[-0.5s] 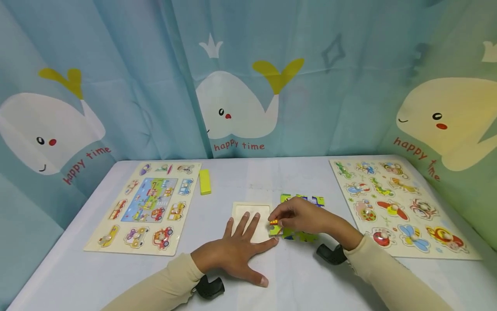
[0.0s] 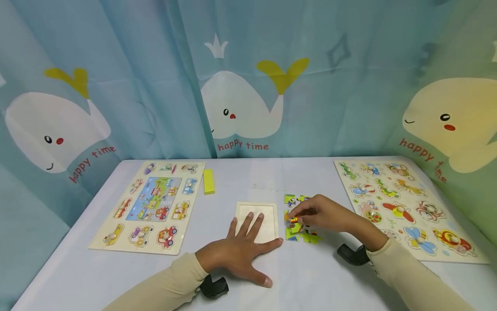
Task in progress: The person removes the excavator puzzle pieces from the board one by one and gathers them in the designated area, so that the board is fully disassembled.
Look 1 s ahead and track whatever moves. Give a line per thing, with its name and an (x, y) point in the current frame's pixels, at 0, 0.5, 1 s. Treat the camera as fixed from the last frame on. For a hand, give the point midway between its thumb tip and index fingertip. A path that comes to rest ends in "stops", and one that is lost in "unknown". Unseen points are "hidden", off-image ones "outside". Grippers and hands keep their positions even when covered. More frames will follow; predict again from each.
green and orange jigsaw piece: (294, 224) (308, 227) (325, 236)
right hand: (304, 220) (317, 222) (332, 230)

